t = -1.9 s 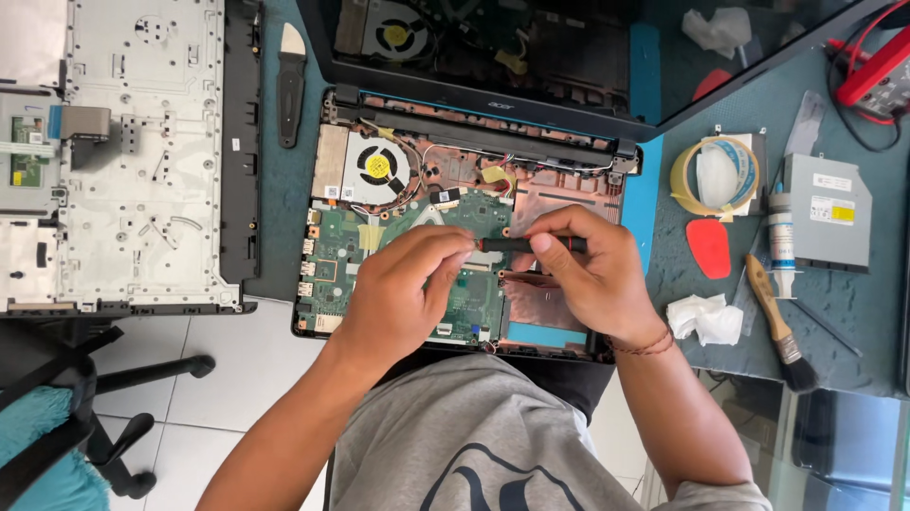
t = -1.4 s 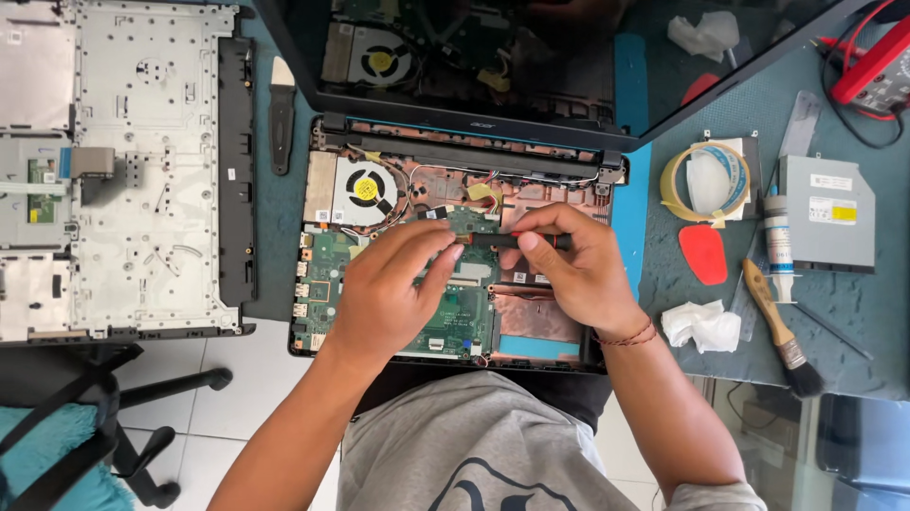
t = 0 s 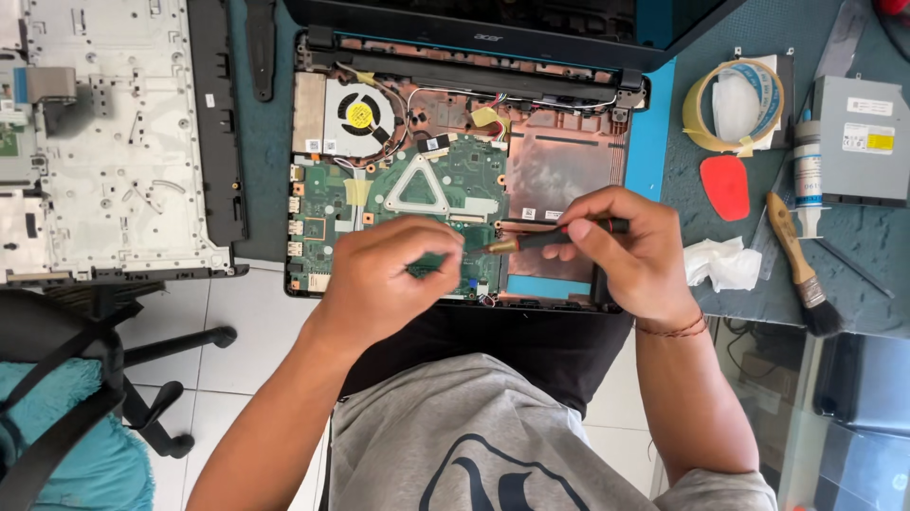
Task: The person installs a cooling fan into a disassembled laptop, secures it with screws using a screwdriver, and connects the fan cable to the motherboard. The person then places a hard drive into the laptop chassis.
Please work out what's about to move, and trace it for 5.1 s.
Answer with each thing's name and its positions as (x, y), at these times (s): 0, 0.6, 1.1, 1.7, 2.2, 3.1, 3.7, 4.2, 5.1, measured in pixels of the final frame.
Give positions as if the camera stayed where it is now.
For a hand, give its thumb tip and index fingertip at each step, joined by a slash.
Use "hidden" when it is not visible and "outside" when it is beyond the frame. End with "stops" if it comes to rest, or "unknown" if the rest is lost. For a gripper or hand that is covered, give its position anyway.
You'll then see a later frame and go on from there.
black and red screwdriver: (549, 237) (550, 256) (522, 269) (484, 302) (483, 296) hidden hidden hidden hidden
left hand: (456, 245)/(462, 256) (460, 282)/(470, 285) (430, 288)/(433, 290) (466, 302)/(477, 293) (466, 302)/(469, 297) (460, 300)/(455, 304) (457, 314)/(469, 285) (446, 281)/(445, 292) (447, 290)/(449, 297)
right hand: (573, 221)/(560, 221) (574, 242)/(568, 238) (532, 271)/(526, 256) (482, 296)/(498, 295) (483, 298)/(488, 286) (461, 308)/(493, 300) (467, 316)/(498, 281) (484, 303)/(498, 298) (515, 308)/(491, 292)

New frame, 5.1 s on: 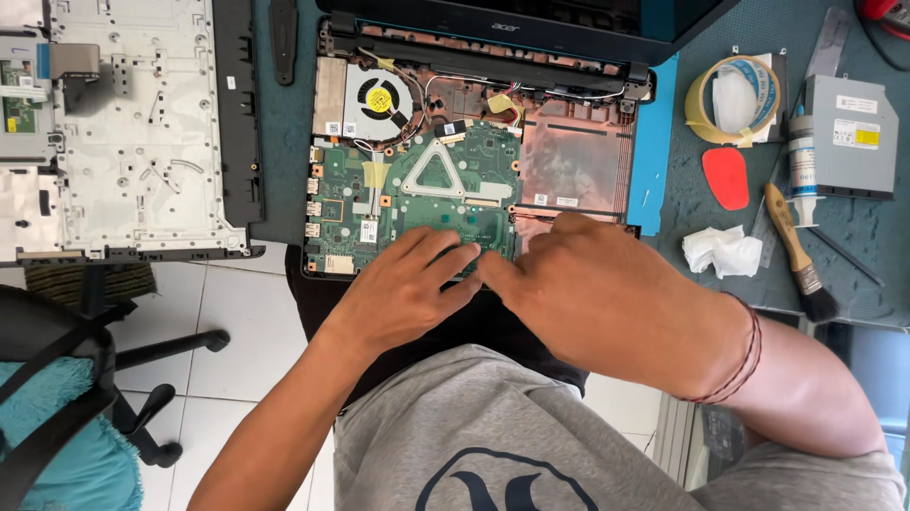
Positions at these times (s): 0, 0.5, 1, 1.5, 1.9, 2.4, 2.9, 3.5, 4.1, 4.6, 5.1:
left hand: (467, 268)/(469, 275) (473, 270)/(466, 274) (467, 266)/(468, 275) (471, 267)/(463, 273) (471, 266)/(459, 278) (487, 275)/(469, 276) (469, 263)/(470, 276) (468, 262)/(470, 276) (472, 266)/(466, 270) stops
right hand: (537, 282)/(512, 267) (479, 289)/(535, 276) (486, 287)/(510, 255) (519, 295)/(490, 273) (526, 295)/(491, 268) (480, 277)/(524, 264) (513, 283)/(519, 273) (530, 282)/(529, 284) (523, 293)/(492, 259) (530, 292)/(529, 299) (525, 284)/(534, 298)

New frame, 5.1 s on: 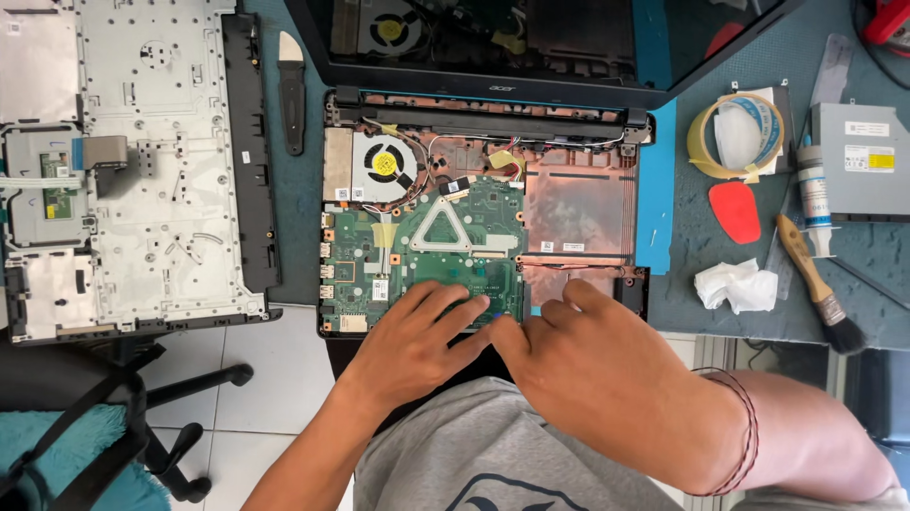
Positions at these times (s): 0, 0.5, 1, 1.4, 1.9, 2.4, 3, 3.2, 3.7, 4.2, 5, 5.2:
black and red screwdriver: hidden hidden hidden hidden hidden hidden (456, 194) (458, 160) (478, 151) (406, 132) (392, 130) (454, 141)
left hand: (482, 327)/(486, 326) (478, 323)/(474, 331) (480, 325)/(476, 333) (480, 324)/(476, 332) (481, 323)/(478, 331) (487, 328)/(478, 334) (485, 344)/(467, 339) (407, 269)/(419, 256) (406, 155)/(431, 163) (400, 164)/(426, 147) (391, 164)/(401, 182) (391, 167)/(397, 187)
right hand: (532, 345)/(541, 358) (524, 345)/(526, 344) (523, 345)/(517, 341) (518, 344)/(519, 346) (520, 337)/(522, 340) (497, 352)/(530, 329) (471, 188)/(478, 173) (482, 148)/(486, 137) (511, 140)/(519, 133) (442, 127)/(443, 120) (401, 141)/(429, 125) (405, 138)/(433, 122)

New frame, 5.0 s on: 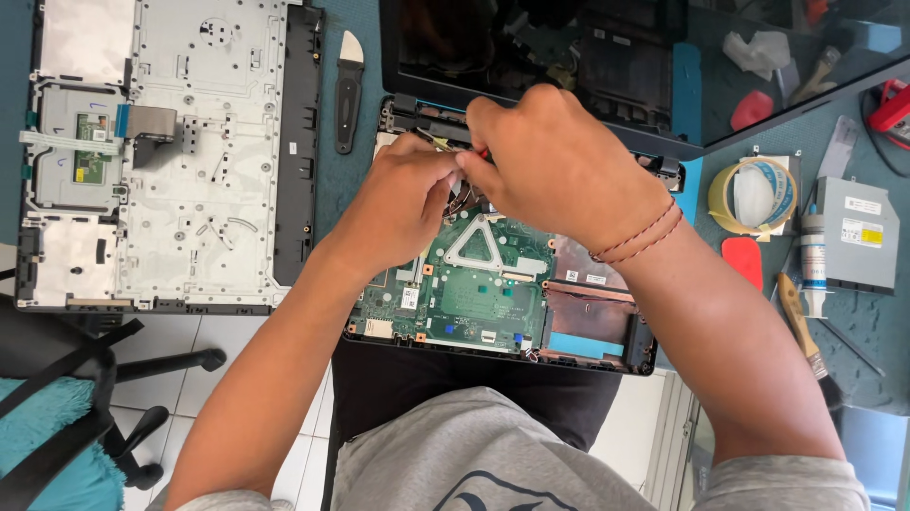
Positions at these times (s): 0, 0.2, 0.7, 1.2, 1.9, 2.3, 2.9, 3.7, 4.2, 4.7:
black and red screwdriver: (481, 153) (538, 173) (645, 209) (705, 258) (672, 223) stops
thin fan cable: (461, 199) (460, 198) (463, 199) (457, 202) (452, 210) (449, 210) (441, 220) stops
left hand: (444, 178)/(451, 196) (444, 180)/(447, 201) (459, 202)/(469, 184) (447, 218)/(447, 210) (438, 214)/(441, 215) (433, 215)/(433, 215) (439, 235)/(437, 229) (433, 229)/(435, 229) (442, 232)/(435, 232) (439, 233)/(439, 228)
right hand: (463, 158)/(493, 148) (467, 156)/(496, 144) (649, 219)/(661, 198) (706, 268)/(710, 257) (464, 212)/(457, 209) (462, 205)/(450, 201) (452, 211)/(451, 214) (457, 205)/(459, 209) stops

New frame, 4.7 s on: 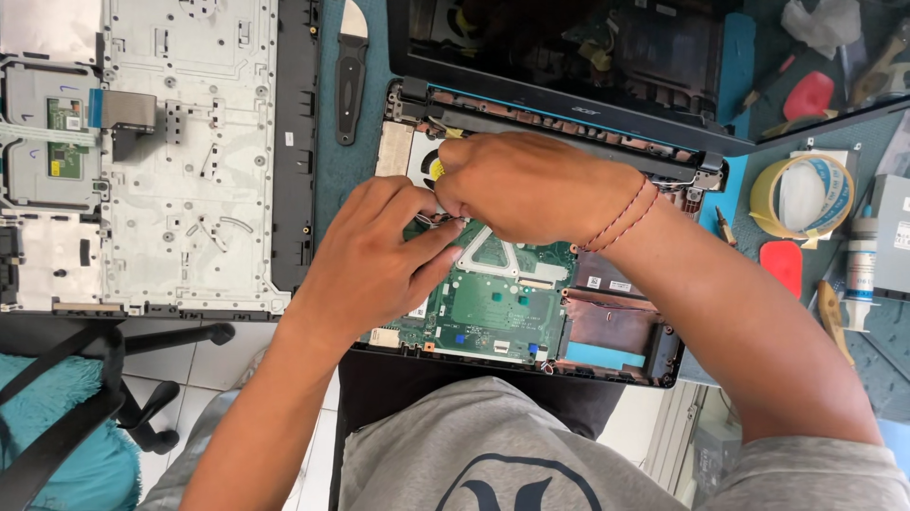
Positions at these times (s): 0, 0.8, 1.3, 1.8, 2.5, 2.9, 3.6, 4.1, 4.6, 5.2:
thin fan cable: (449, 219) (452, 221) (468, 217) (465, 221) (465, 219) (466, 221) (463, 219) (465, 220) (464, 220) (479, 201)
left hand: (453, 242)/(453, 235) (451, 239)/(447, 229) (455, 226)/(453, 226) (452, 223)/(446, 226) (453, 223)/(443, 225) (455, 219)/(447, 228) (457, 224)/(448, 227) (458, 220)/(448, 225) (457, 221)/(448, 231) (453, 200)/(475, 170)
right hand: (469, 210)/(476, 215) (469, 218)/(475, 228) (485, 222)/(480, 219) (477, 222)/(475, 219) (471, 220)/(473, 220) (472, 221)/(473, 221) (471, 227)/(472, 219) (472, 225)/(474, 222) (475, 222)/(474, 223) (650, 209)/(657, 196)

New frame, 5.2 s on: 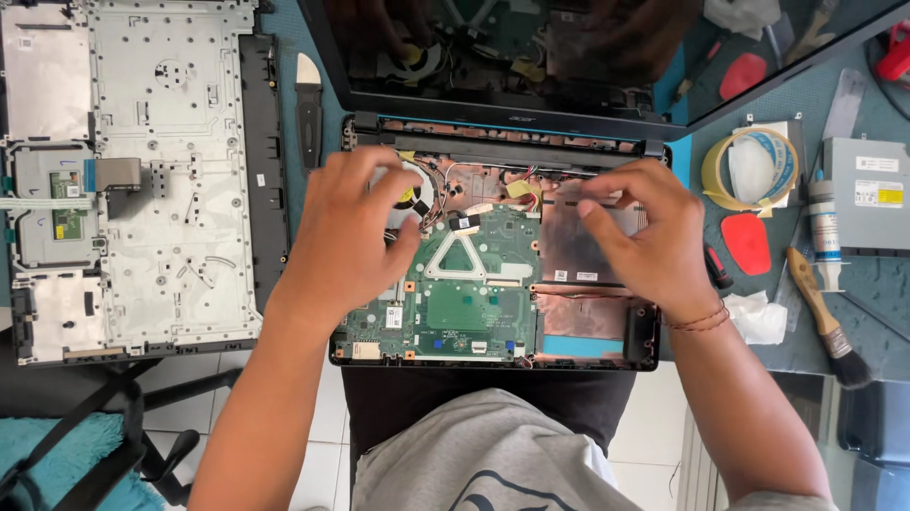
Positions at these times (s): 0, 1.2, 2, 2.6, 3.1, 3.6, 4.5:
left hand: (406, 217)/(420, 188) (382, 177)/(380, 161) (383, 154)/(377, 160) (398, 163)/(395, 165) (413, 184)/(420, 177) stops
right hand: (586, 201)/(589, 188) (426, 170)/(418, 173) (432, 171)/(420, 175) (464, 213)/(447, 199) (459, 207)/(442, 201) (465, 206)/(438, 196) (481, 189)/(455, 166)

